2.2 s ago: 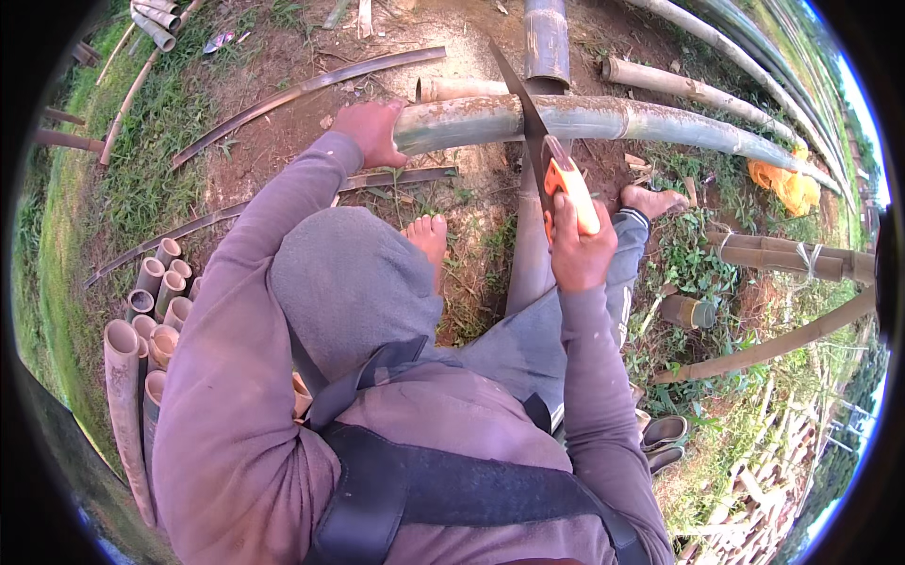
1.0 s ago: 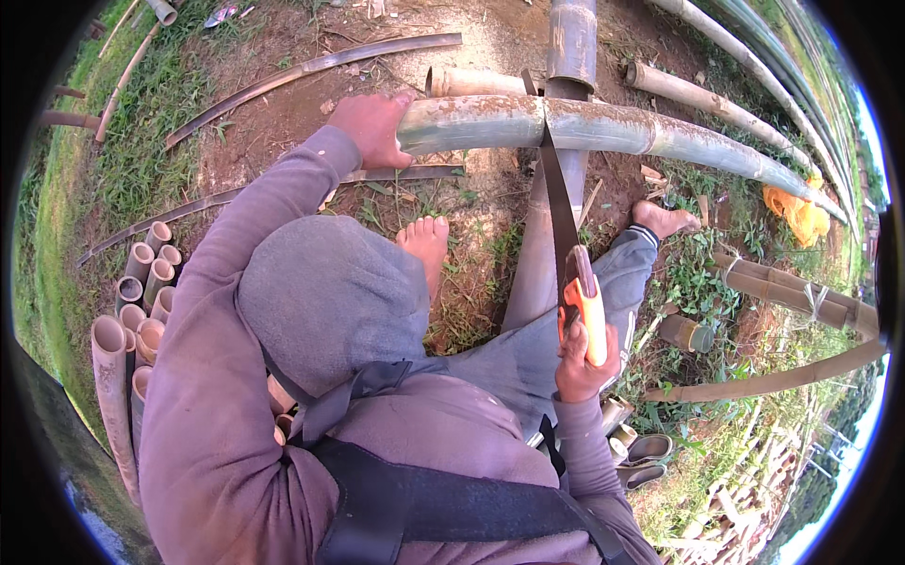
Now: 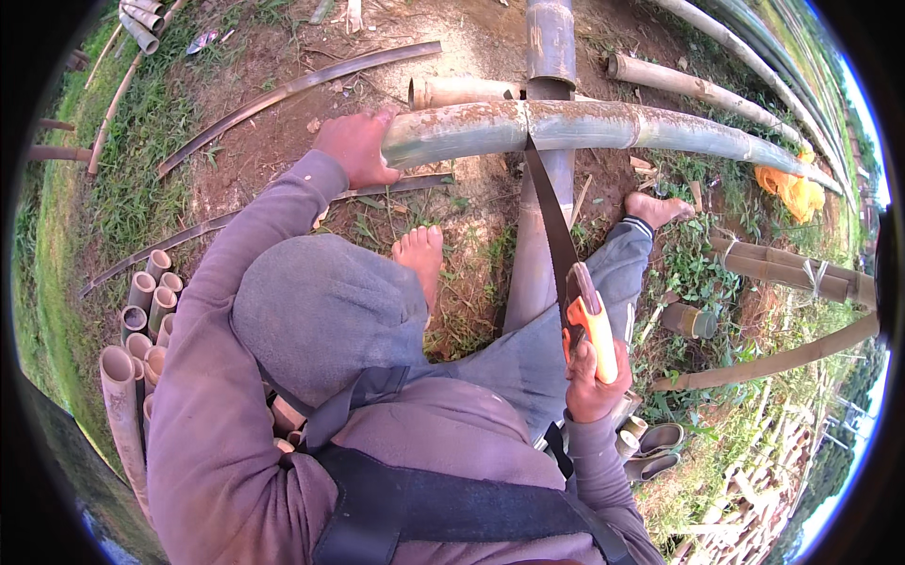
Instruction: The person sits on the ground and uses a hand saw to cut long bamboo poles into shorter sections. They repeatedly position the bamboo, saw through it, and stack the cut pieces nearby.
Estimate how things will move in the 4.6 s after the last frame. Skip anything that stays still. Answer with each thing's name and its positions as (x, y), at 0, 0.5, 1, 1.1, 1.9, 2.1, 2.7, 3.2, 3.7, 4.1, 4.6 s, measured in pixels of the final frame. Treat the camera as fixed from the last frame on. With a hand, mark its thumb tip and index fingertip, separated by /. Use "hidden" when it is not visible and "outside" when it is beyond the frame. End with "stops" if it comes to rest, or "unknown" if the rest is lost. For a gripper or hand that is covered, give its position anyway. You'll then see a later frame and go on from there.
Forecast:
hand saw with orange handle: (568, 261) (557, 285) (566, 283) (563, 284) (547, 152) (557, 274) (562, 288) (550, 250) (539, 166) (539, 147) (529, 160)
long green bamboo pole: (632, 126) (641, 127) (652, 121) (654, 128) (640, 127) (632, 123) (634, 125) (628, 125) (632, 124) stops
right hand: (580, 332)/(582, 335) (554, 355)/(569, 352) (562, 348)/(575, 337) (556, 339)/(570, 330) (547, 207)/(559, 212) (562, 346)/(574, 347) (565, 359)/(579, 363) (549, 310)/(563, 309) (540, 221)/(556, 226) (535, 199)/(552, 208) (526, 214)/(543, 221)

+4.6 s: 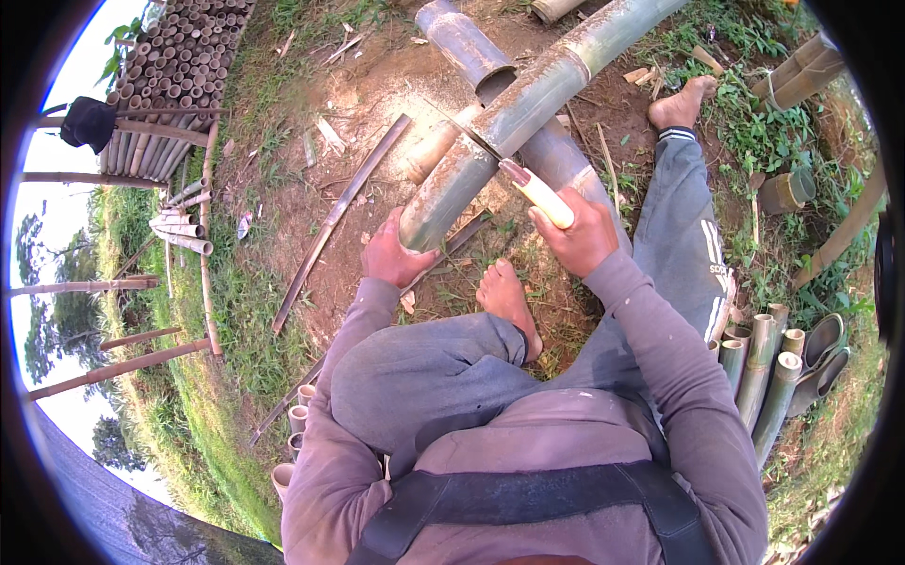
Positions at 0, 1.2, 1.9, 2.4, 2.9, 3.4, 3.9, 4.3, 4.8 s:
hand saw with orange handle: (509, 167) (513, 209) stops
long green bamboo pole: (580, 54) (668, 26) (668, 26) (668, 26) (599, 33) (587, 26) (530, 53) (491, 68) (469, 127)
short bamboo offcut: (445, 195) (607, 247) hidden hidden hidden hidden hidden hidden hidden
left hand: (434, 255)/(398, 209) (490, 249)/(479, 197) (388, 162)/(382, 141) (416, 172)/(406, 165) (533, 155)/(494, 97) (493, 196)/(468, 134) (336, 255)/(322, 180) (411, 211)/(389, 140) (359, 275)/(340, 207)
right hand: (534, 215)/(555, 209) (603, 253)/(580, 244) unknown

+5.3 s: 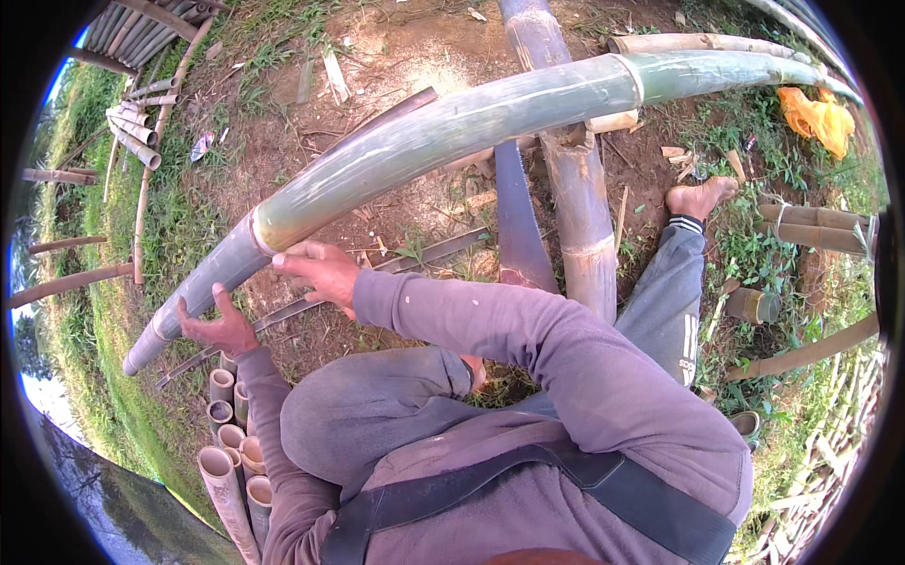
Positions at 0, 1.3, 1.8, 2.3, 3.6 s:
long green bamboo pole: (467, 124) (302, 246) (454, 167) stops
thin bamboo measuring strip: (294, 308) (294, 308) (306, 306) (261, 349) (271, 297)
left hand: (212, 286)/(178, 303) (221, 295)/(237, 290) (355, 297)/(340, 279) (329, 314)/(319, 303) (306, 285)/(285, 267)
right hand: (274, 266)/(284, 248) (610, 144)/(603, 141) (467, 252)/(458, 228) (464, 268)/(451, 243) (432, 219)/(413, 193)

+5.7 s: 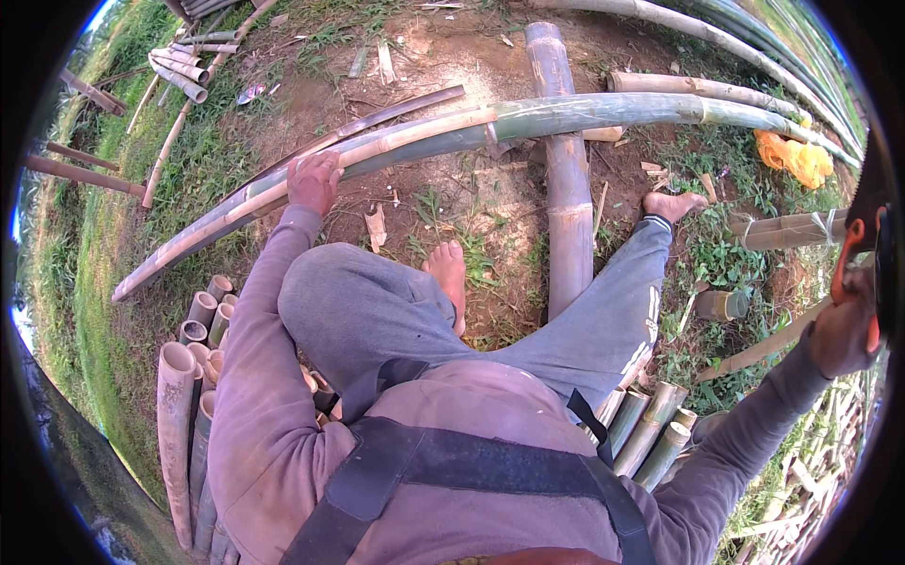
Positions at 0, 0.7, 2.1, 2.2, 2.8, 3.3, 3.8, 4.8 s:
hand saw with orange handle: (863, 226) (518, 167) (578, 189) (580, 190) (519, 168) (514, 170) (515, 187) (498, 194)
long green bamboo pole: (488, 130) (488, 130) (488, 130) (488, 130) (474, 127) (473, 128) (474, 129) (457, 133)
thin bamboo measuring strip: (304, 181) (307, 179) (329, 252) (331, 250) (353, 222) stops
left hand: (337, 173)/(336, 154) (339, 175)/(338, 153) (364, 243)/(362, 217) (372, 236)/(369, 207) (393, 173)/(395, 125) stops
right hand: (868, 268)/(871, 252) (534, 240)/(544, 236) (577, 255)/(583, 256) (579, 259)/(585, 260) (533, 248)/(541, 242) (540, 247)/(543, 247) (544, 268)/(564, 245) (519, 262)/(542, 235)

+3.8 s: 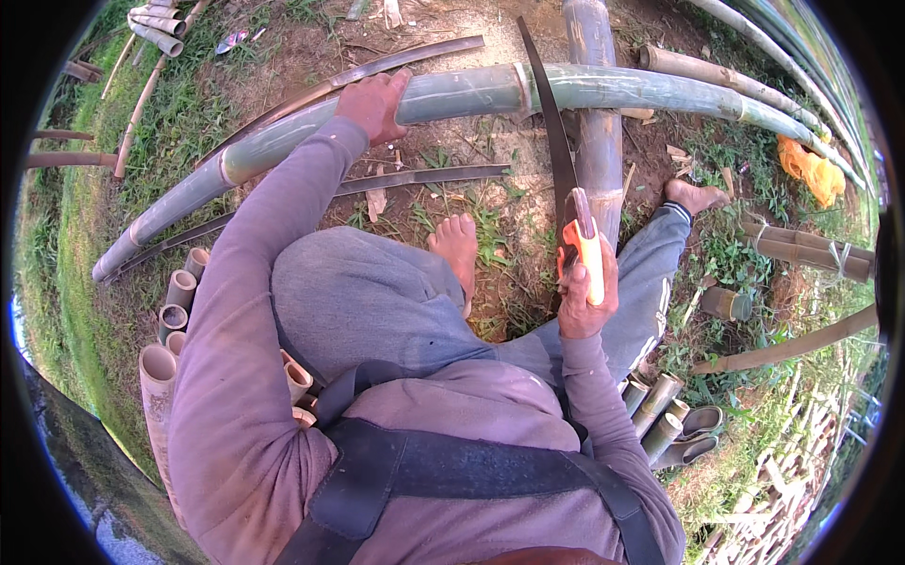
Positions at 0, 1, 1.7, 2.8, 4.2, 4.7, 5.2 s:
hand saw with orange handle: (564, 177) (554, 184) (525, 148) (531, 160) (498, 155) (542, 182) (578, 156)
long green bamboo pole: (502, 89) (478, 91) (595, 116) (595, 116) (595, 116) (501, 88) (508, 91)
left hand: (402, 129)/(404, 72) (400, 131)/(404, 77) (228, 71)/(208, 53) unknown
right hand: (578, 267)/(597, 239) (546, 254)/(577, 228) (516, 253)/(548, 217) (527, 253)/(548, 224) (500, 248)/(524, 228) (546, 262)/(552, 256) (585, 249)/(597, 241)

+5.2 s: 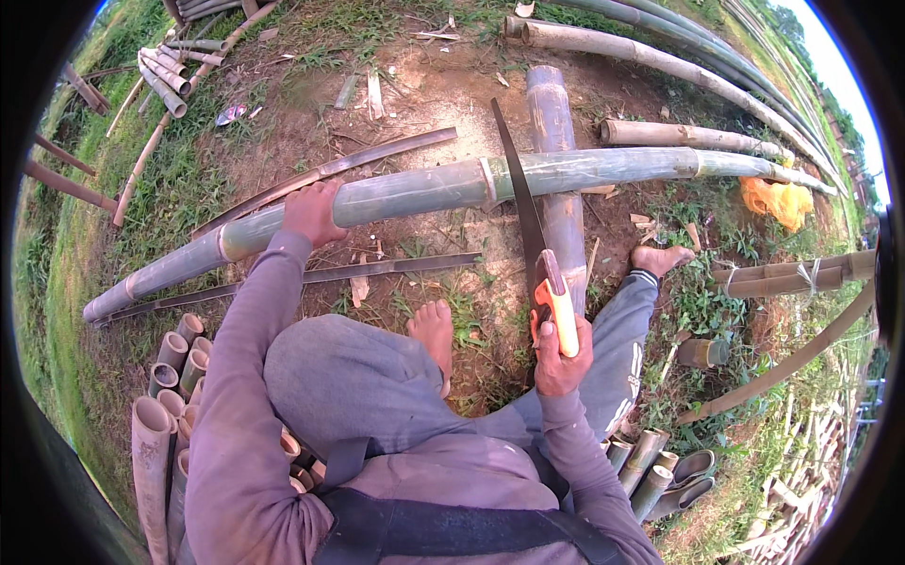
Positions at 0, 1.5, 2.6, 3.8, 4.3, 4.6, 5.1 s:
hand saw with orange handle: (534, 240) (512, 188) (513, 175) (514, 193) (511, 183) (541, 305) (513, 178)
long green bamboo pole: (474, 182) (467, 184) (471, 184) (472, 181) (471, 181) (472, 181) (408, 194)
right hand: (545, 323)/(557, 316) (526, 246)/(542, 225) (527, 219)/(542, 201) (531, 250)/(543, 231) (532, 237)/(544, 215) (554, 386)/(569, 356) (546, 244)/(552, 231)

